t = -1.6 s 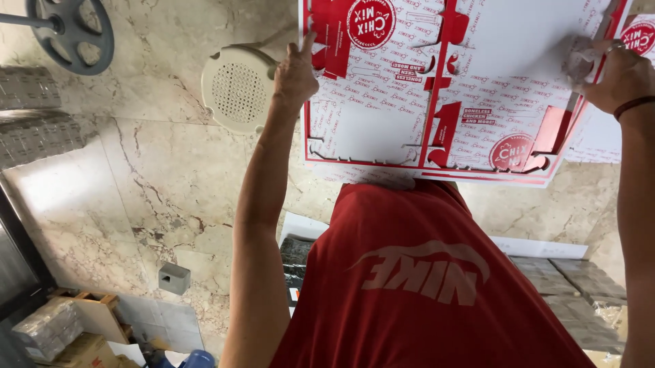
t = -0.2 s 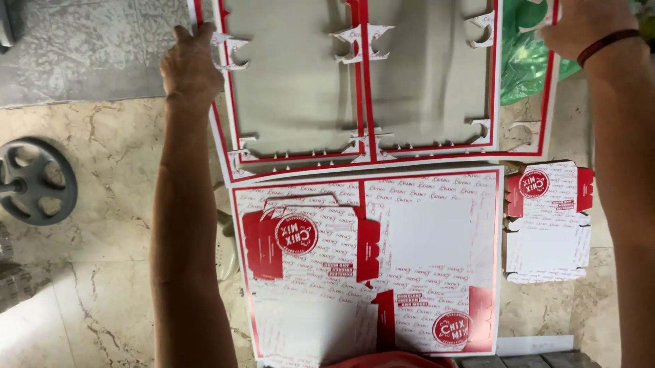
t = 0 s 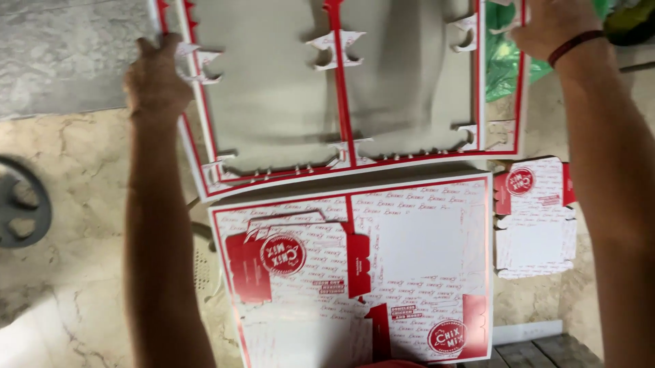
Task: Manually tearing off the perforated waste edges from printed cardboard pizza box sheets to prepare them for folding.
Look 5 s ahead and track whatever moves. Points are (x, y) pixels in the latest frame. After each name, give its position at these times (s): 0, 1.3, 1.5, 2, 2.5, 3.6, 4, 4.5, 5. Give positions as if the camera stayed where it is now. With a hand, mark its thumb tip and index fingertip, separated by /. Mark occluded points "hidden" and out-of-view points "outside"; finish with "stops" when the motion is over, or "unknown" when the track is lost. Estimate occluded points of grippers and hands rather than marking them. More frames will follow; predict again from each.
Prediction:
red and white cardboard waste frame: (339, 56) (257, 259) stops
bunch of die-cut Chix Mix box blanks: (302, 296) (302, 296) (302, 296) (305, 315) (346, 330) (322, 342) (347, 358) outside (354, 352)
right hand: (508, 31)/outside (482, 113)/(514, 85) (454, 275)/(450, 266) outside (396, 360)/(399, 347) outside/(401, 363) outside/(409, 361) outside (410, 357)/(418, 352)

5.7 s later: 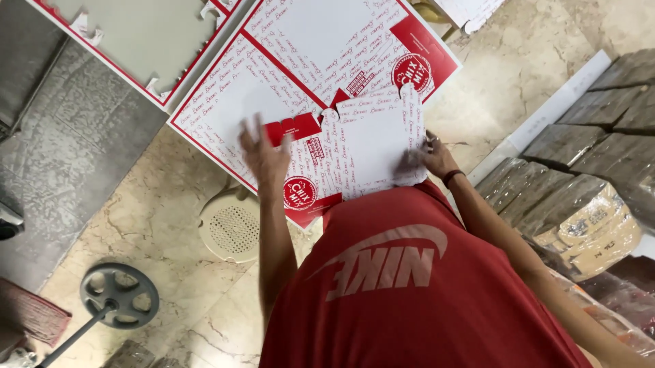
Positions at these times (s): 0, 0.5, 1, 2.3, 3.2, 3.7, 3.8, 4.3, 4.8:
bunch of die-cut Chix Mix box blanks: (346, 151) (344, 151) (386, 129) outside stops
left hand: (292, 140)/(260, 118) (286, 179)/(257, 180) (330, 161)/(308, 127) outside outside (302, 201)/(273, 194) (294, 196)/(277, 192) (302, 197)/(275, 200) (342, 171)/(312, 165)
right hand: (411, 149)/(426, 133) (408, 131)/(414, 124) (461, 125)/(461, 118) outside (481, 33)/(477, 45) (447, 60)/(454, 53) stops

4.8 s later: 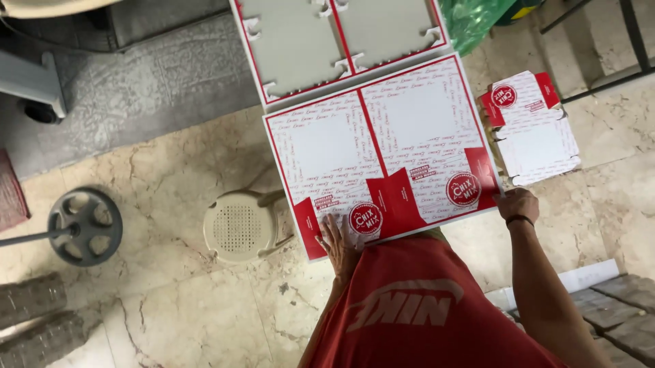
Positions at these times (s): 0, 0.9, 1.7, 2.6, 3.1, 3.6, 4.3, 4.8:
printed perforated Chix Mix cardboard sheets: (379, 155) (381, 157) (380, 175) (381, 163) (376, 165) (381, 161) (382, 162) (375, 171)
left hand: (364, 232)/(343, 212) (314, 242)/(306, 235) (308, 260)/(290, 241) (460, 184)/(472, 142) (449, 161)/(454, 120) (448, 158)/(454, 119) (468, 154)/(474, 130) (409, 189)/(433, 159)
right hand: (493, 194)/(502, 197) (495, 184)/(486, 190) (480, 206)/(482, 215) (479, 203)/(509, 212) (489, 152)/(477, 176) (492, 150)/(488, 168) (482, 146)/(479, 161) (472, 221)/(453, 226)

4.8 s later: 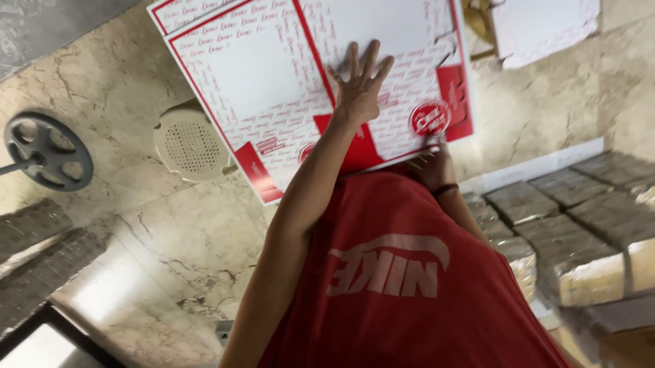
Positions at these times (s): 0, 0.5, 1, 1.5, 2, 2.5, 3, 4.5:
printed perforated Chix Mix cardboard sheets: (322, 77) (323, 81) (326, 83) (329, 91) (330, 100) (329, 99) (332, 101) (332, 86)
left hand: (364, 100)/(394, 54) (370, 118)/(382, 61) (376, 121)/(382, 61) (371, 120)/(386, 62) (357, 96)/(397, 57) (353, 134)/(355, 89) (308, 159)/(313, 113) (339, 92)/(350, 39)
right hand: (438, 133)/(420, 137) (388, 150)/(376, 157) (385, 156)/(377, 166) (384, 156)/(373, 158) (361, 171)/(354, 191) (335, 182)/(338, 185) (322, 179)/(328, 183) (351, 175)/(349, 152)

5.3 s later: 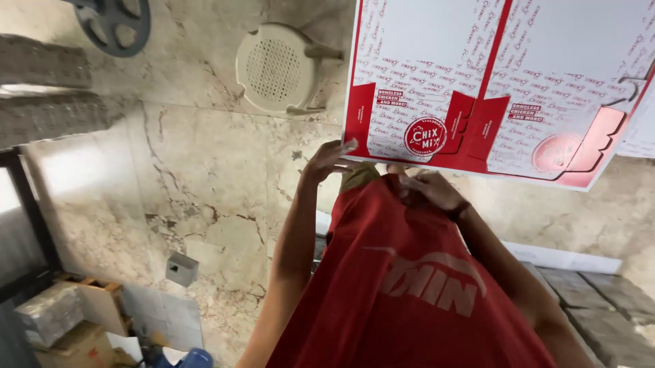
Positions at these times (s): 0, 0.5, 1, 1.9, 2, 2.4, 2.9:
printed perforated Chix Mix cardboard sheets: (491, 66) (474, 55) (477, 40) (495, 47) (494, 46) (478, 48) (480, 51)
left hand: (354, 139)/(354, 143) (358, 144)/(352, 152) (350, 89)/(358, 103) (364, 87)/(368, 88) (366, 90)/(369, 90) (357, 68)/(364, 81) (356, 62)/(362, 74)
right hand: (397, 176)/(399, 187) (376, 119)/(386, 133) (370, 106)/(382, 122) (373, 73)/(382, 91) (370, 67)/(381, 87) (363, 62)/(374, 80) (359, 45)/(372, 60)

